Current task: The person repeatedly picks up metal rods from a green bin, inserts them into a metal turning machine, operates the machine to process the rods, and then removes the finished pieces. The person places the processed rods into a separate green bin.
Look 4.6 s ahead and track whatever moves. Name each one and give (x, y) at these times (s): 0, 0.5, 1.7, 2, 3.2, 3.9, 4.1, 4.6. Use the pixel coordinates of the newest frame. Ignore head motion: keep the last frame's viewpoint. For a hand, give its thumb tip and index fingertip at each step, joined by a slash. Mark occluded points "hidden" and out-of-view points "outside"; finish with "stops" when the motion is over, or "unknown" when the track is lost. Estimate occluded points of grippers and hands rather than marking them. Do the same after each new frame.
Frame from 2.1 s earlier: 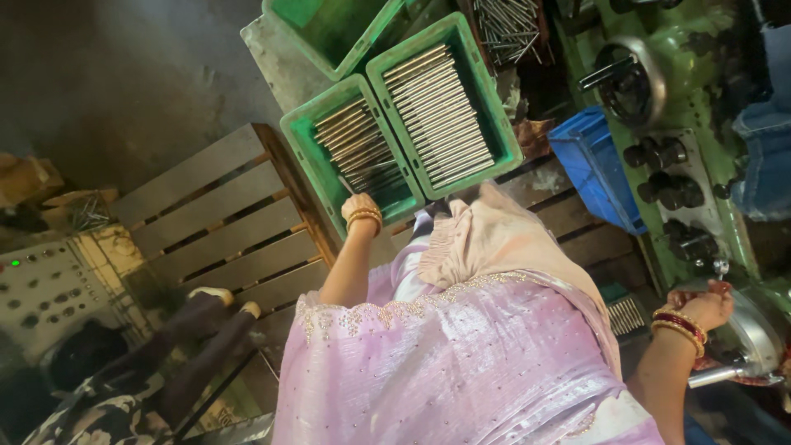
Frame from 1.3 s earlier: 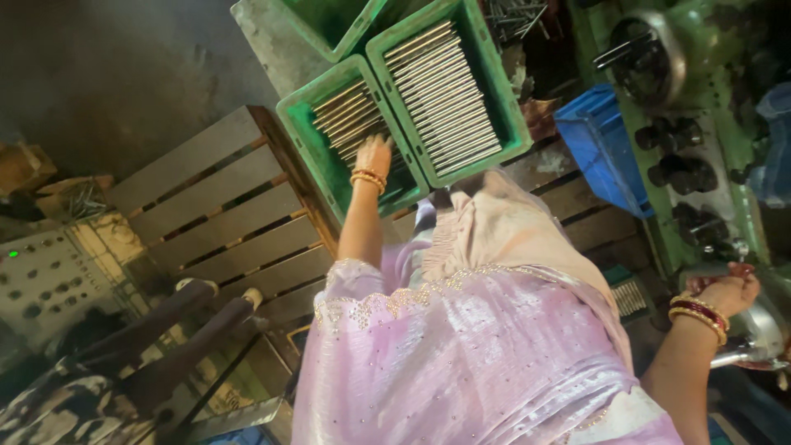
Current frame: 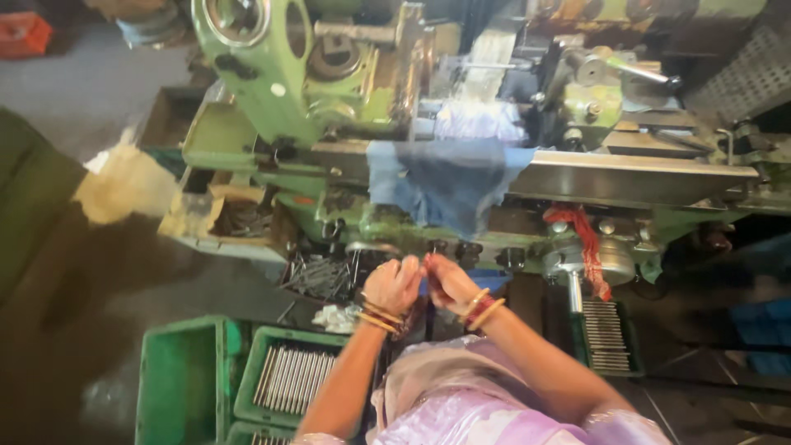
steel rod: (409, 274) (429, 237) (489, 80) (487, 81) (479, 93) (484, 82) (492, 82) (483, 79)
steel rod: (484, 66) (484, 66) (484, 66) (484, 66) (480, 94) (491, 84) (490, 84) (495, 91)
small metal driving dog clamp: (418, 262) hidden (479, 70) (478, 71) (457, 85) (458, 81) (458, 80) (453, 78)
tailstock lever with black knob: (640, 72) (640, 72) (627, 79) (629, 78) (632, 79) (623, 85) (634, 71) (640, 69)
left hand: (425, 272)/(414, 266) (477, 272)/(465, 267) (488, 57)/(484, 67) (487, 59)/(483, 71) (466, 66)/(468, 85) (459, 66)/(471, 67) (458, 63)/(470, 65) (511, 113)/(500, 107)
right hand: (430, 261)/(428, 272) (474, 284)/(477, 297) (656, 90)/(657, 90) (657, 90)/(657, 92) (663, 89)/(666, 90) (646, 116)/(652, 114) (669, 103)/(666, 86) (712, 203)/(706, 202)

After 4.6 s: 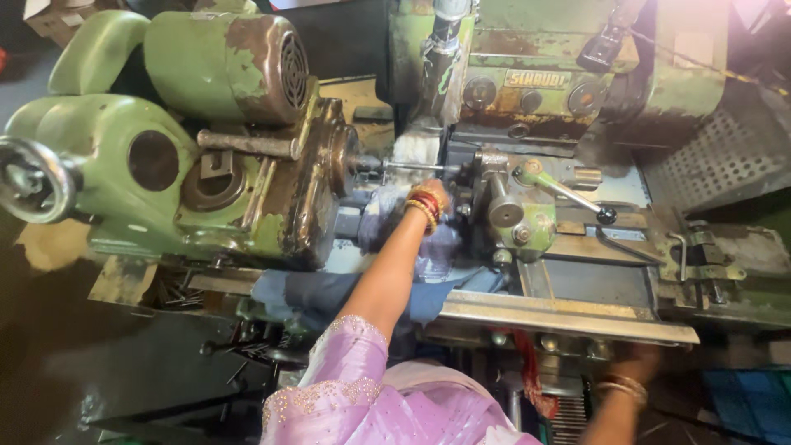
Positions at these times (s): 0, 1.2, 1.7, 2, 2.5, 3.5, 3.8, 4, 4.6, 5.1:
steel rod: (426, 187) (310, 381) (307, 372) (310, 366) (312, 383) hidden hidden hidden hidden hidden
steel rod: hidden hidden hidden hidden hidden hidden outside outside (297, 409) (302, 424)
small metal driving dog clamp: hidden (324, 358) (323, 352) (316, 355) (322, 358) (441, 348) (479, 344) (467, 336) (338, 368) (314, 364)
left hand: (448, 207)/(438, 196) (318, 379)/(305, 372) (306, 375)/(294, 363) (309, 365)/(304, 365) (303, 389)/(309, 378) outside outside outside (299, 418)/(288, 393) (305, 388)/(304, 370)
right hand: (662, 326)/(657, 321) (328, 356)/(328, 367) (331, 358)/(327, 364) (310, 369)/(316, 365) (326, 363)/(325, 368) (515, 350)/(520, 368) (495, 332)/(494, 344) (482, 331)/(481, 334) (336, 381)/(336, 390) (323, 380)/(319, 381)

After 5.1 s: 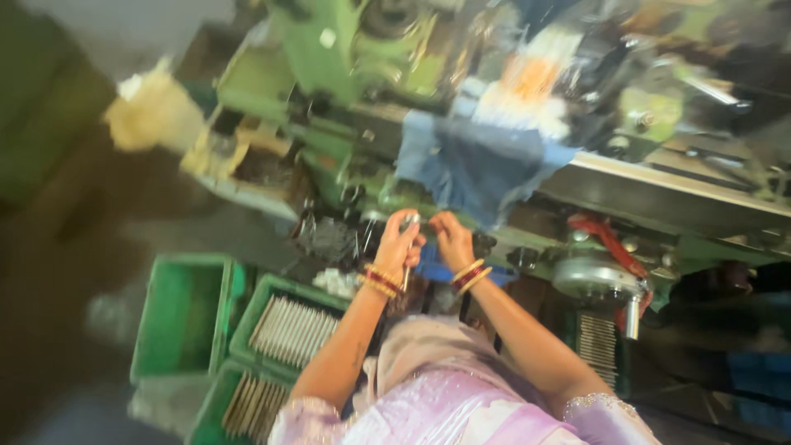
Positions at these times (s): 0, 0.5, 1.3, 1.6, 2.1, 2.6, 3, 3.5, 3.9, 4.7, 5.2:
steel rod: hidden hidden hidden hidden (551, 60) (551, 60) (551, 60) (551, 60) (551, 60) (552, 61) (533, 87)
steel rod: (408, 257) (404, 226) (304, 295) (320, 281) (506, 93) (538, 73) (543, 68) (542, 72) (544, 74) (551, 73) (535, 79)
small metal driving dog clamp: (414, 221) (402, 222) (302, 295) (317, 283) (487, 112) (526, 79) (527, 70) (523, 70) (523, 68) (527, 66) (504, 76)
tailstock lever with black knob: (709, 89) (709, 89) (709, 89) (709, 89) (710, 73) (694, 88) (692, 93) (692, 96) (690, 97) stops
left hand: (418, 225)/(415, 214) (413, 222)/(400, 217) (318, 280)/(308, 299) (334, 269)/(322, 287) (517, 96)/(498, 115) (540, 61)/(531, 77) (540, 59)/(540, 71) (539, 57)/(525, 72) (537, 57)/(529, 71) (540, 49)/(536, 63) (520, 56)/(517, 76)
right hand: (436, 221)/(431, 223) (413, 218)/(406, 234) (579, 282)/(582, 291) (559, 276)/(553, 279) (675, 126)/(673, 116) (713, 121)/(712, 111) (712, 129)/(710, 122) (712, 128)/(710, 126) (713, 127)/(709, 126) (713, 134)/(708, 129) (713, 134)/(716, 127)

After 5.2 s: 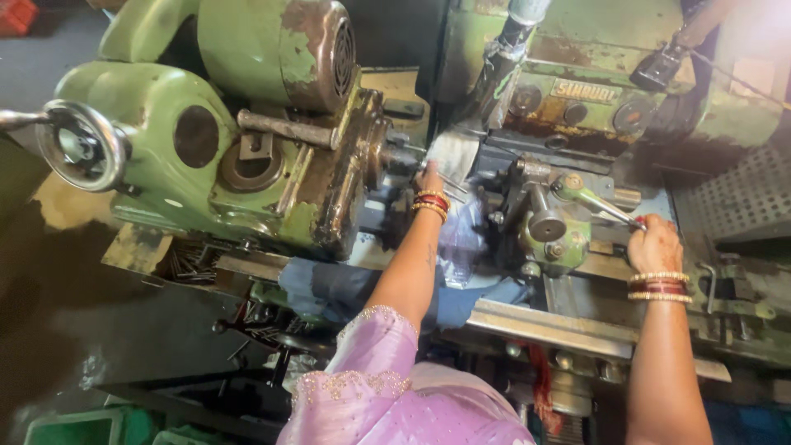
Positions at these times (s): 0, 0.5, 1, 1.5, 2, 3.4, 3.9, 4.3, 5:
steel rod: (442, 192) (445, 180) (451, 179) (459, 184) (243, 266) (337, 377) outside outside outside
steel rod: (445, 180) (450, 169) (462, 170) (447, 165) stops
small metal driving dog clamp: hidden hidden hidden hidden (231, 266) (331, 380) (508, 389) (559, 385) (480, 346)
left hand: (433, 148)/(435, 164) (426, 141)/(435, 147) (428, 140)/(437, 146) (481, 205)/(465, 183) (247, 264)/(239, 254) (353, 359)/(338, 349) outside/(216, 438) outside outside
right hand: (639, 228)/(642, 219) (621, 243)/(625, 238) (632, 269)/(627, 245) (648, 369)/(659, 357) (533, 367)/(539, 358) (364, 364)/(354, 358) (525, 363)/(511, 361) (580, 375)/(568, 368) (510, 340)/(500, 336)

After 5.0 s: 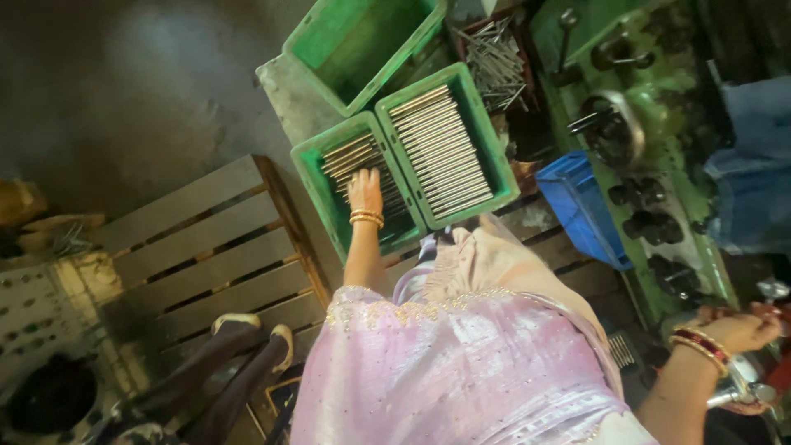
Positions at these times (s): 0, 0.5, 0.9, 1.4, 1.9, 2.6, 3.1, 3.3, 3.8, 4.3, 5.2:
steel rod: (362, 177) (359, 174) (449, 165) (607, 150) (594, 194) (609, 162) (578, 166) (508, 137) outside outside outside
small metal driving dog clamp: (771, 293) (695, 277) (694, 254) (646, 156) (630, 165) (586, 142) (561, 151) (495, 127) (744, 171) outside outside
left hand: (374, 177)/(376, 163) (370, 160)/(370, 143) (418, 99)/(414, 88) (590, 146)/(604, 127) (624, 165)/(631, 154) (608, 155)/(593, 147) (582, 153)/(558, 147) (515, 129)/(497, 127) outside/(769, 167) outside outside
right hand: (778, 314)/(771, 301) (712, 289)/(711, 288) (706, 267)/(699, 264) (662, 169)/(646, 173) (660, 189)/(662, 186) (591, 162)/(577, 174) (661, 218)/(644, 213) (689, 286)/(681, 285) outside outside outside

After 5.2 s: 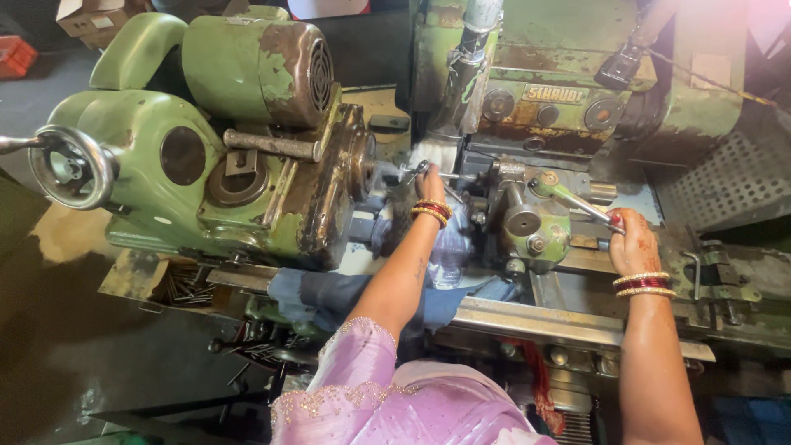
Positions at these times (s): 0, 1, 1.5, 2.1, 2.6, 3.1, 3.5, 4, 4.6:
steel rod: (445, 176) (443, 175) (426, 198) (432, 189) (434, 186) (431, 192) (409, 194) (244, 355) (277, 399)
small metal driving dog clamp: (423, 168) (416, 165) (407, 175) (406, 172) (403, 171) (404, 173) hidden hidden hidden
small metal driving dog clamp: (405, 173) (405, 173) hidden hidden hidden hidden hidden (255, 338) (328, 387)
left hand: (433, 158)/(437, 166) (424, 148)/(427, 156) (413, 159)/(418, 169) (408, 153)/(421, 162) (410, 155)/(421, 161) (456, 186)/(444, 192) (426, 195)/(403, 175) (266, 332)/(256, 337) (333, 391)/(325, 380)
right hand: (622, 227)/(614, 214) (618, 227)/(611, 216) (621, 220)/(622, 213) (604, 242)/(609, 238) (613, 240)/(613, 227) (764, 358)/(774, 330) (617, 364)/(630, 353) (414, 386)/(408, 380) (340, 379)/(342, 395)

